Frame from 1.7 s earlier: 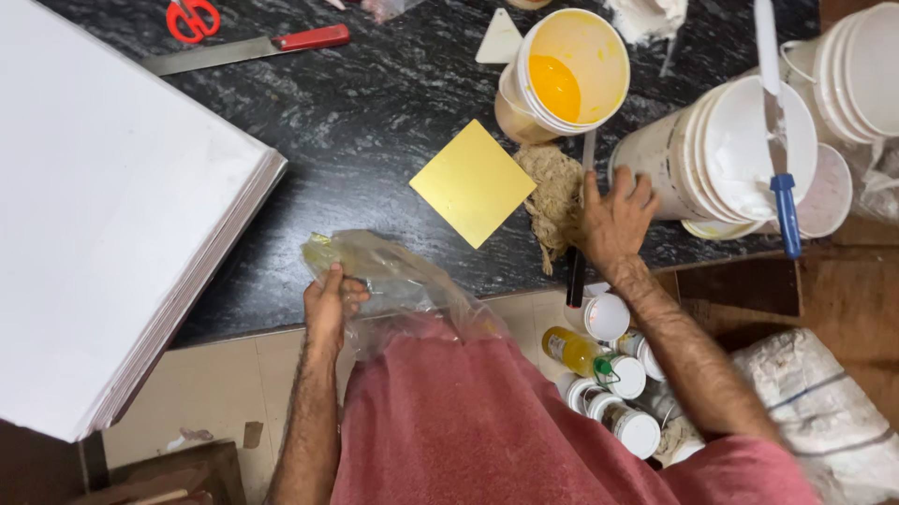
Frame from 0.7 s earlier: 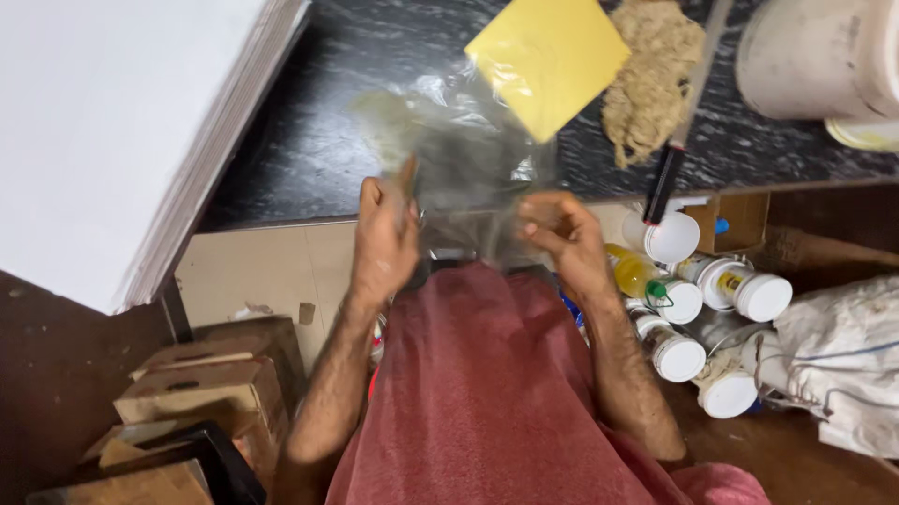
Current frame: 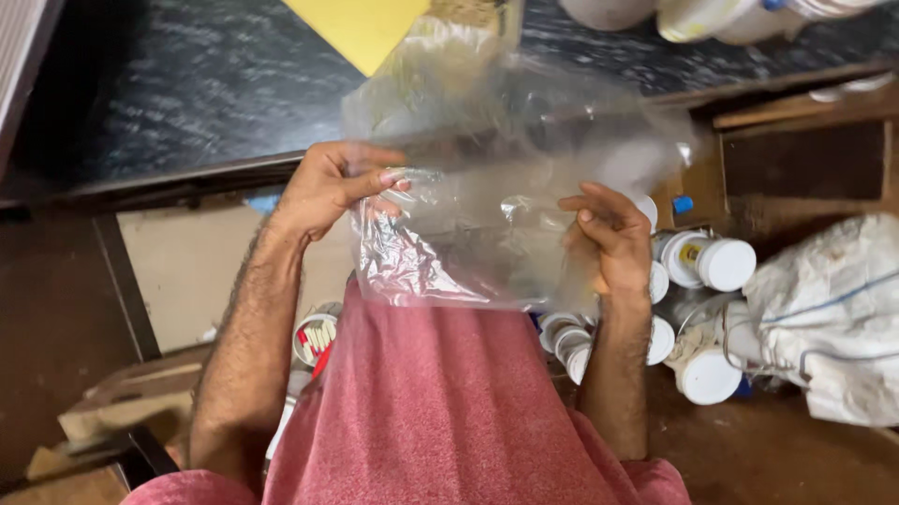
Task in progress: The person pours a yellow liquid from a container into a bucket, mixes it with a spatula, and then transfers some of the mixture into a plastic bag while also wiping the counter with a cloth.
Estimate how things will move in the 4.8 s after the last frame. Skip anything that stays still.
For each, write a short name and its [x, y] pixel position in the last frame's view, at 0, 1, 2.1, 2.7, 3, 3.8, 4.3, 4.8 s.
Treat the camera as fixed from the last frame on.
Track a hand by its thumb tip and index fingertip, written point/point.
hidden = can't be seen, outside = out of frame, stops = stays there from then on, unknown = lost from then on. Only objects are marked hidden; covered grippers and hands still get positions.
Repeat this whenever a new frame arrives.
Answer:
clear plastic bag: [499, 189] [550, 223] [559, 250] [702, 205] [675, 154] stops
beige frayed cloth: [464, 17] [464, 17] [464, 17] [464, 17] [459, 6] outside [377, 62] [326, 147]
left hand: [390, 179]/[400, 158] [552, 172]/[571, 194] [582, 235]/[601, 245] [394, 265]/[388, 246] [387, 290]/[377, 267] [460, 59]/outside [387, 106]/[389, 52] [334, 136]/[346, 124]
right hand: [583, 214]/[584, 189] [579, 268]/[583, 221] [590, 241]/[595, 237] [758, 199]/[734, 202] [711, 188]/[722, 194] [506, 232]/[515, 209] [440, 160]/[464, 99] [352, 195]/[326, 129]

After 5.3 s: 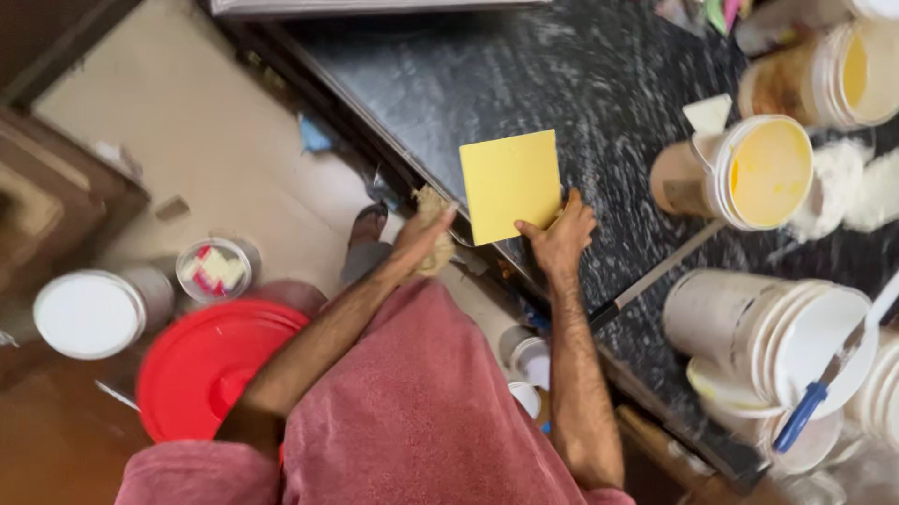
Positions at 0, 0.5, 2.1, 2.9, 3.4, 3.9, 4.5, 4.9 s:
beige frayed cloth: [433, 231] [370, 357] [584, 343] outside outside outside outside outside
gold square cake board: [511, 185] [344, 300] hidden hidden hidden hidden hidden hidden
blue-handled spatula: [834, 365] [834, 365] [834, 365] [834, 365] outside outside outside [734, 262]
left hand: [448, 214]/[446, 218] [355, 324]/[357, 325] [563, 335]/[553, 303] [831, 234]/[864, 180] [848, 218]/[881, 168] [821, 184]/[841, 149] outside/[882, 201] [868, 320]/[859, 316]
right hand: [515, 225]/[568, 187] [575, 289]/[596, 269] [603, 364]/[620, 312] outside outside outside outside [874, 409]/[868, 397]

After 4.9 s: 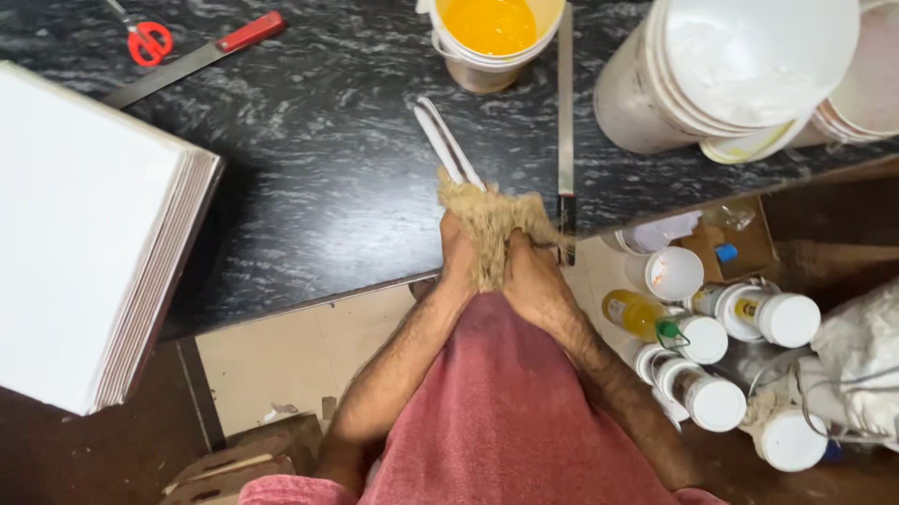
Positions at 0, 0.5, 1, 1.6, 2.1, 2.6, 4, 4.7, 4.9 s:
beige frayed cloth: [494, 227] [353, 143] [418, 178] [327, 153] [475, 206] [352, 75] [352, 97] stops
blue-handled spatula: [475, 182] [527, 244] [501, 238] [569, 205] [464, 184] [583, 301] [565, 182] [619, 164] [617, 129]
small white bucket of yellow glaze: [492, 34] [492, 34] [492, 34] [492, 34] [492, 34] [492, 34] [486, 145] [503, 152] [497, 153]
left hand: [476, 196]/[484, 188] [330, 118]/[355, 107] [417, 160]/[409, 158] [341, 150]/[326, 156] [461, 202]/[441, 177] [365, 70]/[319, 60] [460, 139]/[443, 153] [455, 134]/[444, 170] [450, 135]/[444, 168]
right hand: [507, 251]/[511, 241] [534, 278]/[532, 283] [496, 254]/[500, 258] [568, 237]/[559, 221] [478, 248]/[480, 246] [580, 347]/[570, 325] [548, 202]/[538, 167] [537, 159]/[536, 144] [540, 157]/[538, 146]

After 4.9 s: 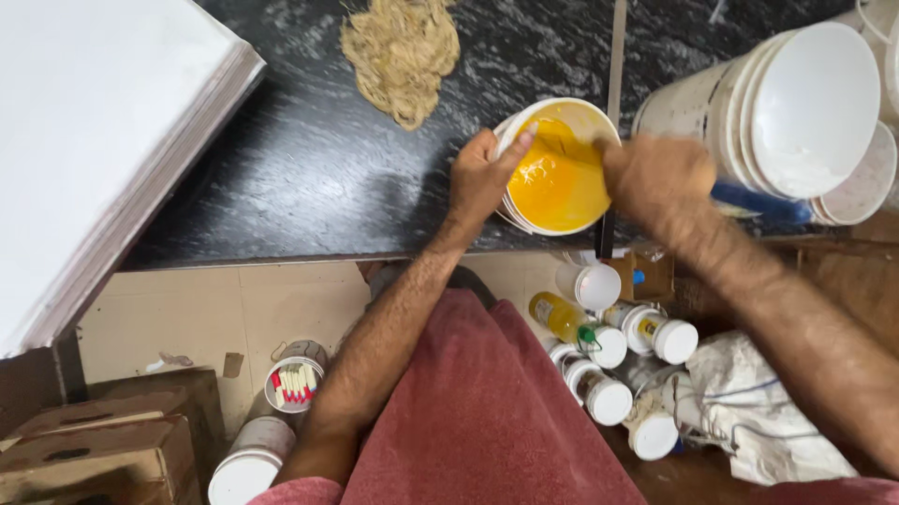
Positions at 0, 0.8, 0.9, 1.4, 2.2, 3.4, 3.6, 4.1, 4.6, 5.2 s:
blue-handled spatula: [639, 171] [634, 202] [625, 210] [583, 235] [625, 212] [662, 216] [718, 192] [662, 216] [674, 216] [608, 259]
small white bucket of yellow glaze: [556, 164] [568, 167] [570, 167] [577, 145] [579, 144] [588, 160] [587, 173] [600, 175] [606, 179] [605, 180]
left hand: [529, 135]/[506, 164] [538, 137]/[506, 166] [540, 135]/[511, 162] [580, 146]/[530, 153] [592, 170]/[534, 163] [592, 174]/[537, 172] [596, 182]/[548, 174] [601, 169]/[553, 166] [599, 171]/[552, 167] [596, 155]/[545, 152]
right hand: [613, 185]/[605, 172] [620, 202]/[619, 193] [615, 213]/[601, 196] [610, 235]/[595, 203] [622, 248]/[601, 190] [669, 247]/[624, 207] [691, 208]/[651, 158] [635, 234]/[626, 199] [643, 211]/[635, 198] [608, 231]/[599, 215]

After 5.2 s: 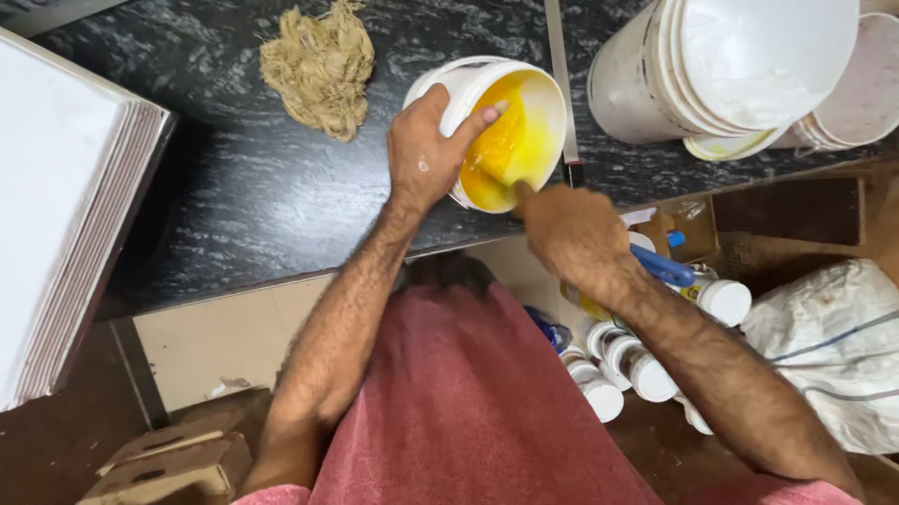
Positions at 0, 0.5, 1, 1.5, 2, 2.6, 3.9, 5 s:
blue-handled spatula: [555, 217] [561, 203] [571, 195] [578, 188] [613, 128] [564, 197] [569, 214] [608, 154]
left hand: [495, 108]/[450, 119] [499, 95]/[451, 104] [501, 100]/[452, 111] [507, 107]/[454, 115] [506, 108]/[460, 108] [503, 101]/[456, 114] [532, 129]/[479, 127] [526, 141]/[472, 139]
right hand: [546, 187]/[537, 173] [550, 159]/[553, 154] [543, 195]/[537, 179] [547, 189]/[543, 177] [575, 126]/[559, 89] [540, 199]/[526, 172] [569, 238]/[543, 188] [593, 214]/[558, 163]

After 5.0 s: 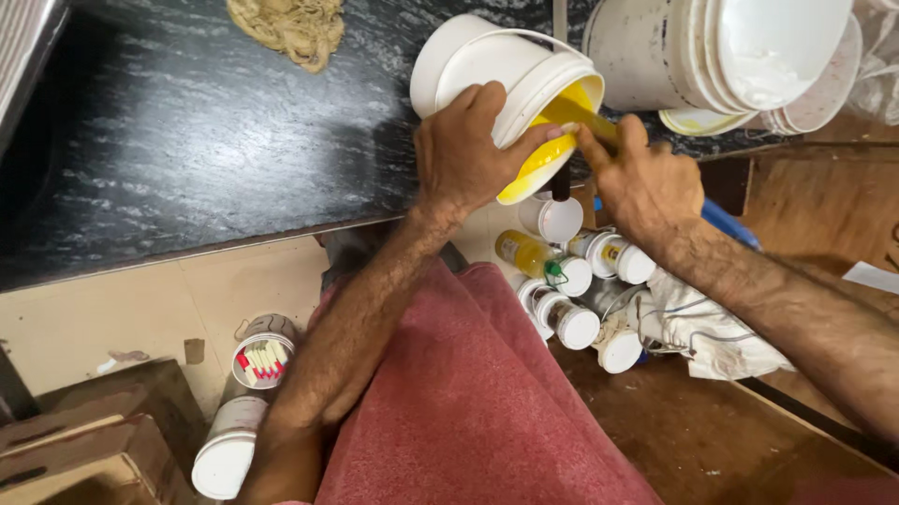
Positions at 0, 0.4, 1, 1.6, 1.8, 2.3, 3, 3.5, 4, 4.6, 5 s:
blue-handled spatula: [625, 149] [569, 196] [601, 166] [574, 199] [568, 204] [574, 205] [579, 188] [583, 200] [584, 210] [632, 124] [581, 195]
small white bucket of yellow glaze: [510, 102] [505, 109] [509, 108] [516, 115] [517, 113] [522, 110] [524, 105] [544, 105] [548, 107] [539, 123] [541, 94]
left hand: [565, 131]/[501, 120] [558, 132]/[496, 123] [563, 136]/[502, 128] [569, 136]/[507, 127] [569, 135]/[507, 124] [570, 136]/[508, 128] [570, 136]/[511, 121] [582, 141]/[526, 119] [588, 142]/[530, 125] [580, 137]/[522, 124] [545, 114]/[495, 123]
right hand: [599, 207]/[573, 152] [586, 221]/[537, 172] [607, 206]/[575, 158] [592, 229]/[546, 171] [573, 224]/[547, 171] [581, 213]/[550, 171] [594, 203]/[552, 149] [592, 209]/[560, 158] [585, 215]/[556, 173] [661, 187]/[627, 128] [611, 206]/[592, 164]

